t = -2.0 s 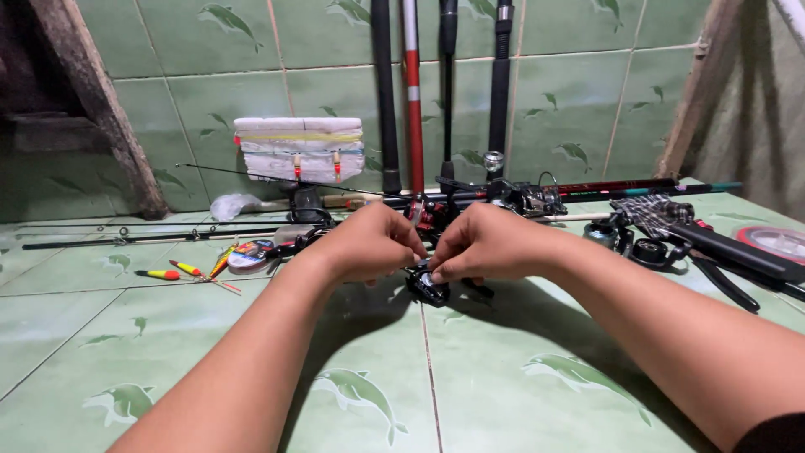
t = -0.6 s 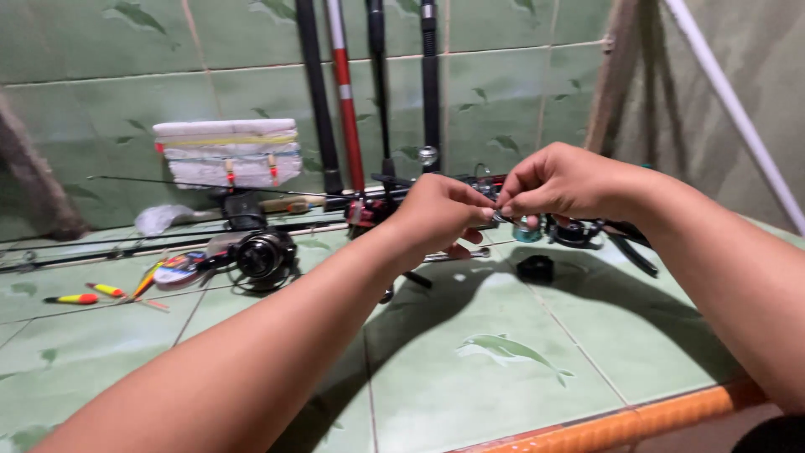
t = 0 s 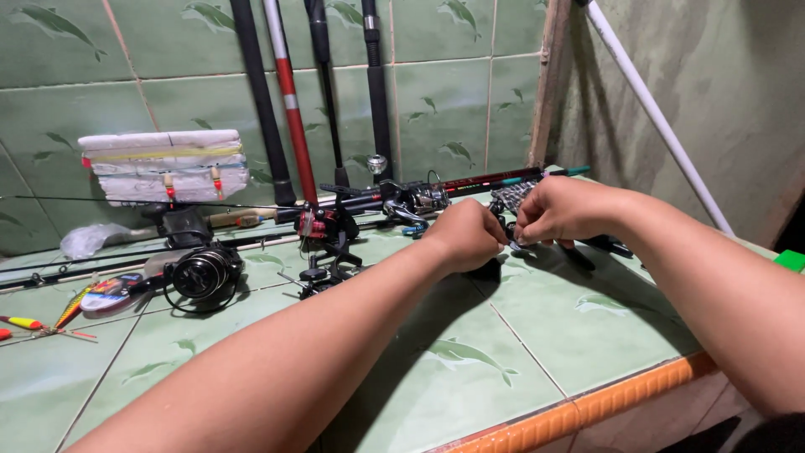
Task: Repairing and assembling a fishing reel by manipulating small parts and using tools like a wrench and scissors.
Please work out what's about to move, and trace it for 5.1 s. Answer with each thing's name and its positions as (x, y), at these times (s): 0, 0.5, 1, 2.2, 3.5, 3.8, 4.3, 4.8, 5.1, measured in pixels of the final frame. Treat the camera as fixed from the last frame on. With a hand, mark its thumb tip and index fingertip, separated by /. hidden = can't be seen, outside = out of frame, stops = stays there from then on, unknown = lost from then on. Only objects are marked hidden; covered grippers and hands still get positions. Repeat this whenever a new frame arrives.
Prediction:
black fishing reel body: (322, 278) (322, 278) (322, 278) (295, 307) (313, 287) (313, 287) (303, 307) (320, 309) (336, 307)
thin metal reel shaft: (289, 279) (289, 279) (289, 279) (289, 279) (289, 279) (285, 287) (279, 300) (275, 298) (297, 263)
left hand: (499, 251)/(505, 247) (483, 244)/(488, 240) (309, 269)/(320, 265) (271, 301)/(301, 291) (471, 243)/(482, 245) (381, 216)/(390, 213) (261, 292)/(284, 291) (252, 299)/(255, 300) (264, 267)/(271, 263)
right hand: (529, 242)/(531, 243) (501, 224)/(497, 226) (364, 287)/(357, 285) (343, 302)/(343, 303) (524, 217)/(522, 224) (464, 203)/(459, 208) (325, 321)/(323, 313) (338, 336)/(334, 323) (334, 294)/(327, 297)

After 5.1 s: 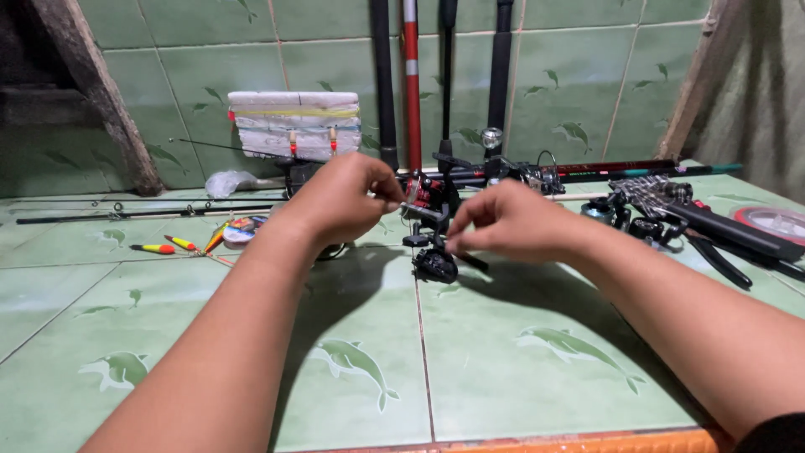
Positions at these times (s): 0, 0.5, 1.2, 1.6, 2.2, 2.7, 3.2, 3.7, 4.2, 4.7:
thin metal reel shaft: (421, 210) (457, 188) (517, 274) (517, 274) (517, 274) (517, 274) (517, 274) (517, 274) (513, 269) (480, 184)
checkered cloth: (643, 194) (643, 194) (652, 192) (657, 191) (711, 123) (563, 140) (471, 172) (488, 164) (522, 160) (515, 161)
left hand: (392, 209)/(397, 207) (435, 201)/(437, 199) (511, 249)/(513, 246) (617, 167)/(626, 168) (670, 155)/(659, 159) (556, 148)/(537, 93) (455, 167)/(451, 114) (456, 153)/(442, 142) (477, 265)/(471, 265) (465, 187)/(470, 184)
right hand: (455, 245)/(447, 246) (527, 181)/(538, 196) (565, 191)/(575, 199) (693, 179)/(698, 179) (741, 100)/(736, 92) (585, 106)/(571, 91) (482, 149)/(483, 132) (488, 156)/(493, 146) (535, 151)/(534, 145) (518, 155)/(521, 145)

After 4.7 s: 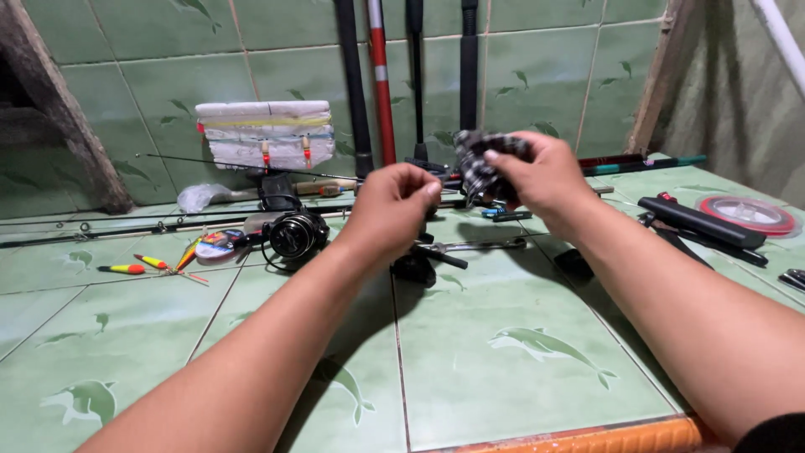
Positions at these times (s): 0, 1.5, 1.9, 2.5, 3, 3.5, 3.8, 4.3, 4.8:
thin metal reel shaft: (450, 189) (442, 184) (449, 178) (441, 165) (445, 160) (503, 139) (620, 149) (682, 242) hidden
checkered cloth: (484, 164) (480, 151) (484, 143) (501, 149) (475, 243) stops
left hand: (435, 193)/(440, 189) (420, 198)/(403, 171) (427, 198)/(435, 192) (415, 197)/(430, 198) (435, 194)/(437, 190) (473, 176)/(478, 171) (564, 179)/(563, 179) (659, 238)/(658, 237) (493, 177)/(497, 176)
right hand: (487, 157)/(490, 147) (483, 151)/(487, 145) (486, 144)/(493, 140) (499, 152)/(505, 137) (459, 189)/(458, 191) (518, 169)/(516, 176) (642, 170)/(644, 186) (705, 250)/(711, 250) (589, 184)/(582, 192)

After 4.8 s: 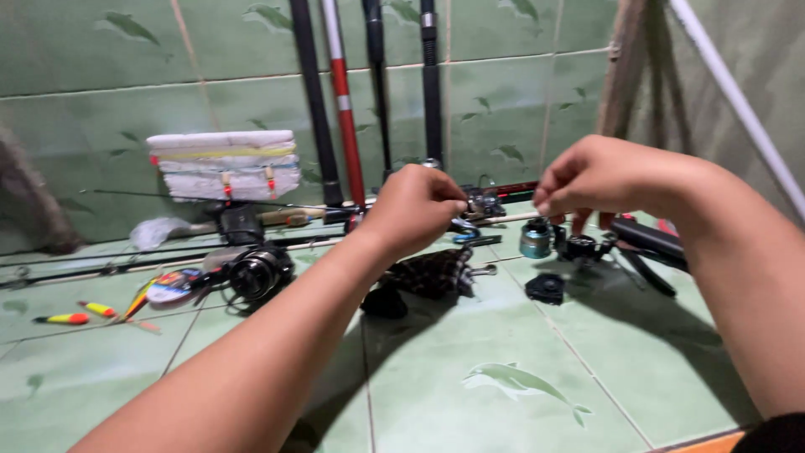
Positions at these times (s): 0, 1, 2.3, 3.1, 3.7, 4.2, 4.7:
black fishing reel body: (385, 302) (382, 305) (370, 234) (416, 175) (383, 168) (420, 145) (413, 134)
black reel side cover: (545, 288) (545, 288) (493, 237) (486, 229) (474, 196) (471, 168) (472, 175)
checkered cloth: (434, 273) (435, 239) (435, 275) stops
left hand: (455, 208)/(460, 206) (378, 329)/(362, 305) (355, 247)/(374, 227) (448, 184)/(442, 192) (413, 184)/(424, 197) (439, 177)/(449, 187) (435, 177)/(423, 203)
right hand: (549, 212)/(544, 219) (443, 233)/(449, 229) (475, 218)/(466, 220) (462, 185)/(470, 209) (479, 219)/(474, 175) (472, 164)/(470, 166) (460, 174)/(480, 173)

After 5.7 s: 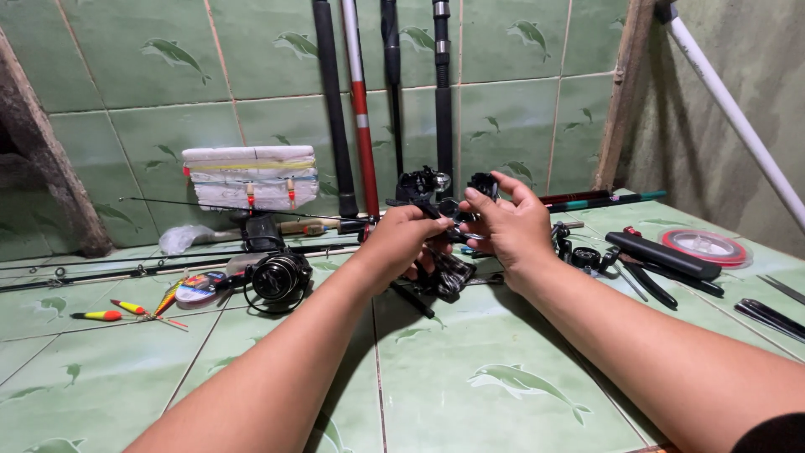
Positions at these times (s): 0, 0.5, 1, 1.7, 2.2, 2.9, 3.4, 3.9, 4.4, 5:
black fishing reel body: (420, 190) (423, 194) (407, 202) (444, 193) (586, 272) (468, 211) (400, 218) stops
black reel side cover: (483, 187) (468, 207) (470, 188) (484, 183) (608, 193) (507, 187) (434, 211) (428, 212) (432, 206) (414, 216)
left hand: (445, 222)/(443, 231) (446, 224)/(448, 239) (437, 233)/(447, 237) (464, 231)/(466, 249) (561, 286)/(550, 288) (472, 234)/(466, 208) (406, 238)/(397, 212) (401, 231)/(394, 206) (406, 234)/(397, 208) (400, 227)/(397, 209)
right hand: (470, 190)/(493, 177) (472, 183)/(477, 200) (456, 206)/(478, 163) (479, 183)/(484, 182) (610, 215)/(607, 184) (502, 207)/(494, 170) (418, 230)/(432, 191) (415, 238)/(420, 199) (423, 210)/(432, 194) (426, 210)/(419, 198)

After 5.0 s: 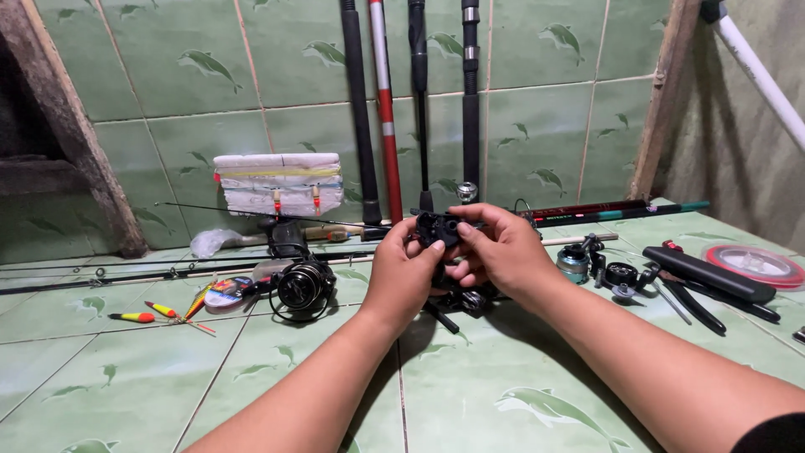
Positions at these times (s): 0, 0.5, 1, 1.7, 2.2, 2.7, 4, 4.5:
black reel side cover: (448, 229) (453, 226) (457, 227) (458, 226) (454, 273) (465, 241) (443, 238) (445, 235)
left hand: (433, 240)/(430, 220) (434, 237)/(435, 219) (435, 235)/(437, 212) (442, 231)/(437, 227) (419, 243)/(420, 238) (427, 246)/(429, 239) (453, 264)/(446, 231) (451, 263)/(445, 230)
right hand: (461, 224)/(453, 210) (458, 249)/(454, 210) (451, 247)/(457, 222) (476, 234)/(470, 222) (462, 290)/(451, 263) (466, 258)/(469, 235) (457, 239)/(445, 227) (461, 237)/(447, 223)

